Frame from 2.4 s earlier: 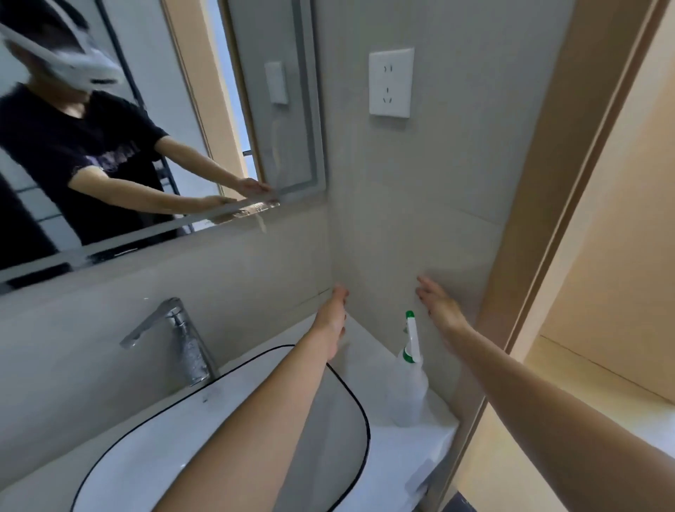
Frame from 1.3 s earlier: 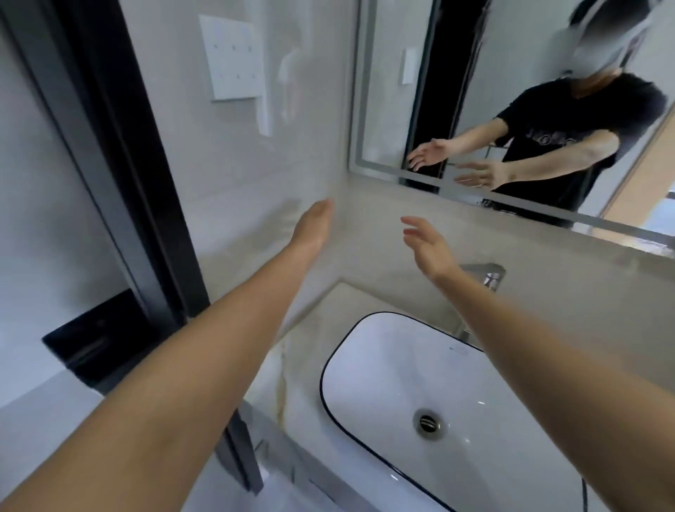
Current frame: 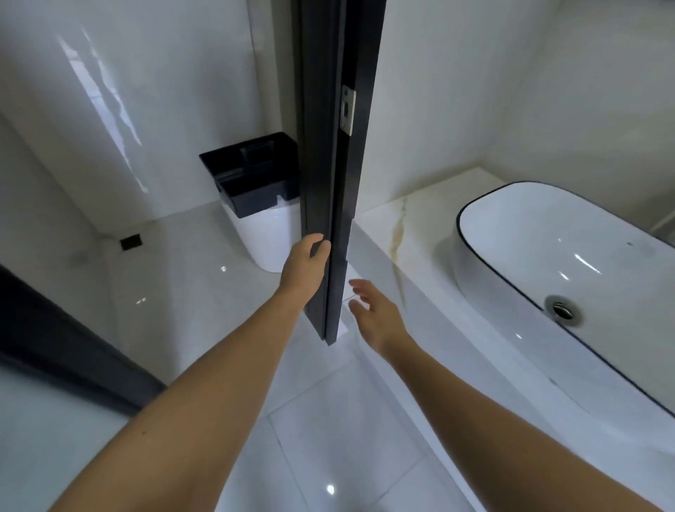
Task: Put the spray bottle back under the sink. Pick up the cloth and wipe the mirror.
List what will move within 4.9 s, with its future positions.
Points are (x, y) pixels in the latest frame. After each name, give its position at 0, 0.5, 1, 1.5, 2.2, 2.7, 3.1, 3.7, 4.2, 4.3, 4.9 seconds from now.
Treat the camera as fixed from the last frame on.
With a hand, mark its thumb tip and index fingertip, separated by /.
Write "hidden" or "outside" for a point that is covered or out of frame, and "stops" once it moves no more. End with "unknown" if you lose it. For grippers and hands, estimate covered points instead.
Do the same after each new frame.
folded brown cloth: hidden (418, 358) (419, 356) (411, 370) (385, 369) (296, 304) (316, 97) outside outside outside hidden
left hand: (324, 241)/(322, 235) (368, 325)/(367, 313) (402, 348)/(406, 338) (388, 380)/(394, 355) (369, 349)/(373, 349) (277, 280)/(278, 273) (267, 84)/(267, 80) outside outside outside unknown
right hand: (354, 300)/(350, 281) (385, 361)/(394, 343) (414, 369)/(421, 355) (397, 387)/(412, 372) (411, 378)/(404, 369) (328, 293)/(327, 286) (364, 85)/(372, 84) outside unknown

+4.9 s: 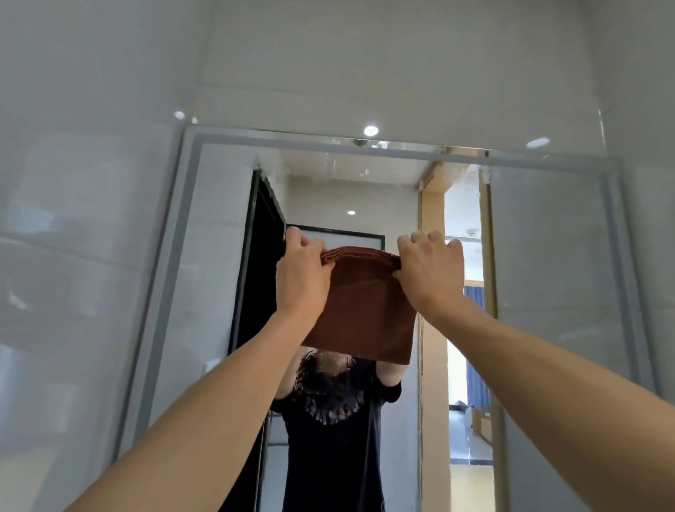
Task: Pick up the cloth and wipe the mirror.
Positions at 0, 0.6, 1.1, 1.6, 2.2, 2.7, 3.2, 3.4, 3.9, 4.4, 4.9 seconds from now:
folded brown cloth: (361, 306) (353, 307) (349, 266) (418, 212) (411, 223) (320, 248) (376, 227) (367, 194) (277, 216) (320, 226) (244, 164)
left hand: (330, 259)/(321, 256) (384, 306)/(351, 264) (385, 262)/(358, 222) (440, 204)/(431, 172) (355, 179)/(373, 182) (248, 226)/(258, 236) (274, 226)/(274, 240) (258, 221)/(259, 237) (196, 236)/(201, 243) (214, 236)/(212, 231) (153, 186)/(158, 193)
right hand: (401, 263)/(405, 256) (409, 266)/(403, 270) (415, 270)/(405, 267) (476, 242)/(462, 228) (385, 198)/(424, 182) (274, 256)/(289, 213) (345, 222)/(355, 183) (332, 183)/(346, 147) (230, 233)/(237, 184) (278, 241)/(283, 194) (200, 165)/(195, 124)

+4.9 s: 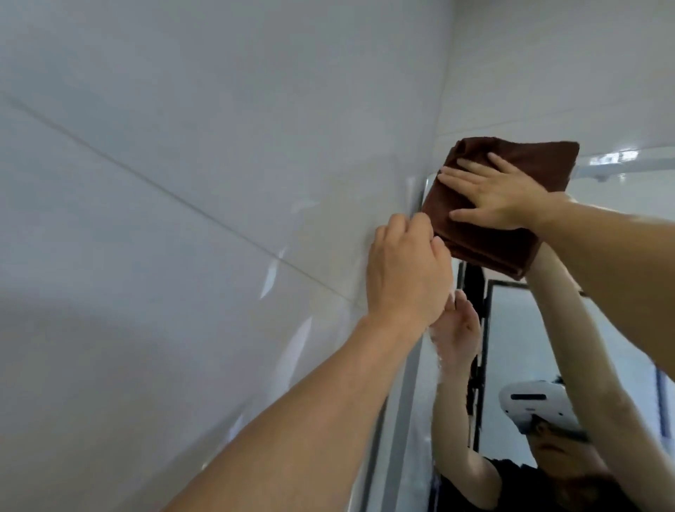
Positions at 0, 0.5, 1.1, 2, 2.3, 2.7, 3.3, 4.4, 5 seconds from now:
folded brown cloth: (498, 204) (478, 251) (485, 497) outside outside outside outside outside (597, 350)
left hand: (428, 230)/(428, 238) (407, 238)/(412, 258) outside/(391, 506) outside outside outside outside outside (582, 401)/(590, 393)
right hand: (448, 210)/(441, 170) (422, 272)/(417, 229) outside/(413, 441) outside outside outside/(422, 499) outside outside (529, 348)/(537, 289)

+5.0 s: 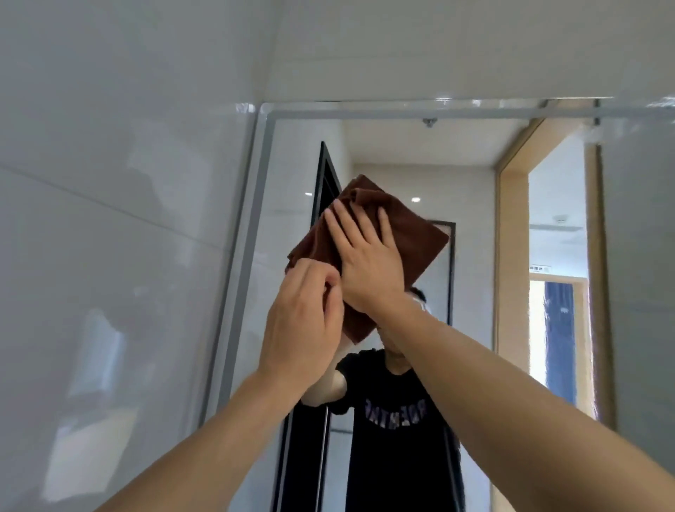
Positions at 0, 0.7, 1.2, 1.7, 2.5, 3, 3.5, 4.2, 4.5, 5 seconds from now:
folded brown cloth: (365, 253) (357, 243) (520, 147) (569, 196) outside outside outside outside outside outside
left hand: (332, 284)/(339, 279) (386, 208)/(360, 193) (585, 124)/(570, 90) (634, 201)/(645, 157) outside outside outside outside outside outside
right hand: (322, 257)/(334, 213) (462, 190)/(440, 155) outside/(674, 138) outside outside outside outside outside outside outside

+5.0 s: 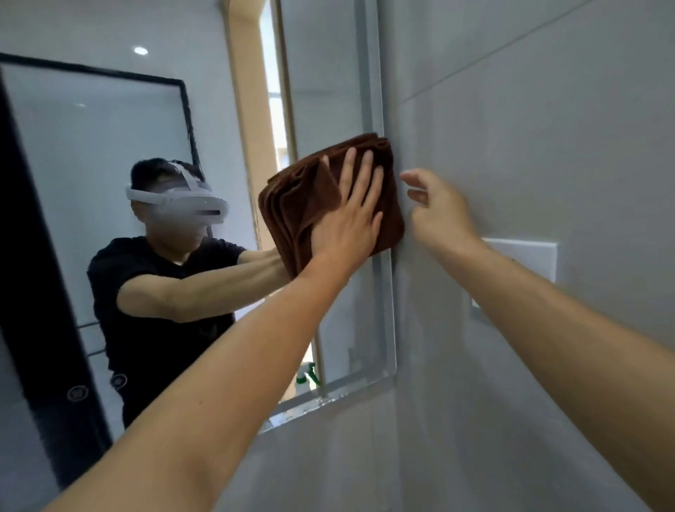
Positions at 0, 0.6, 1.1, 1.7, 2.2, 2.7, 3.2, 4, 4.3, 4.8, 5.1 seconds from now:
folded brown cloth: (332, 206) (316, 325) (320, 255) (334, 371) (132, 453) (55, 480) (269, 396) outside outside (15, 372) (235, 302)
left hand: (379, 212)/(374, 167) (350, 347)/(371, 311) (366, 259)/(360, 217) (368, 385)/(375, 343) (189, 467)/(203, 417) (132, 482)/(141, 427) (310, 404)/(315, 361) outside outside (99, 353)/(62, 300) (287, 310)/(284, 261)
right hand: (427, 215)/(403, 177) (425, 321)/(398, 290) (432, 327)/(406, 297) (420, 369)/(398, 339) (314, 376)/(292, 348) (291, 383)/(260, 353) (318, 367)/(288, 340) (24, 454)/outside outside (127, 384)/(69, 343) (275, 329)/(247, 287)

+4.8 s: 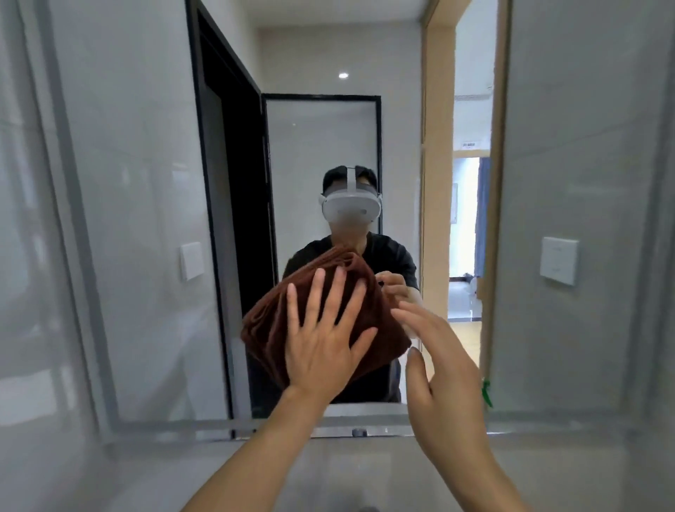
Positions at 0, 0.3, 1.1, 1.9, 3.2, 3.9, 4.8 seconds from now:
folded brown cloth: (325, 322) (475, 304) (403, 261) (140, 262) (470, 166) (115, 134) (150, 93)
left hand: (369, 323)/(356, 277) (531, 323)/(532, 273) (446, 275)/(453, 224) (157, 226)/(115, 202) (522, 174)/(531, 119) (133, 97)/(116, 54) outside/(50, 22)
right hand: (416, 354)/(392, 312) (547, 340)/(528, 294) (484, 303)/(487, 242) (335, 231)/(331, 164) (541, 200)/(561, 130) (235, 145)/(206, 82) (83, 77)/(102, 17)

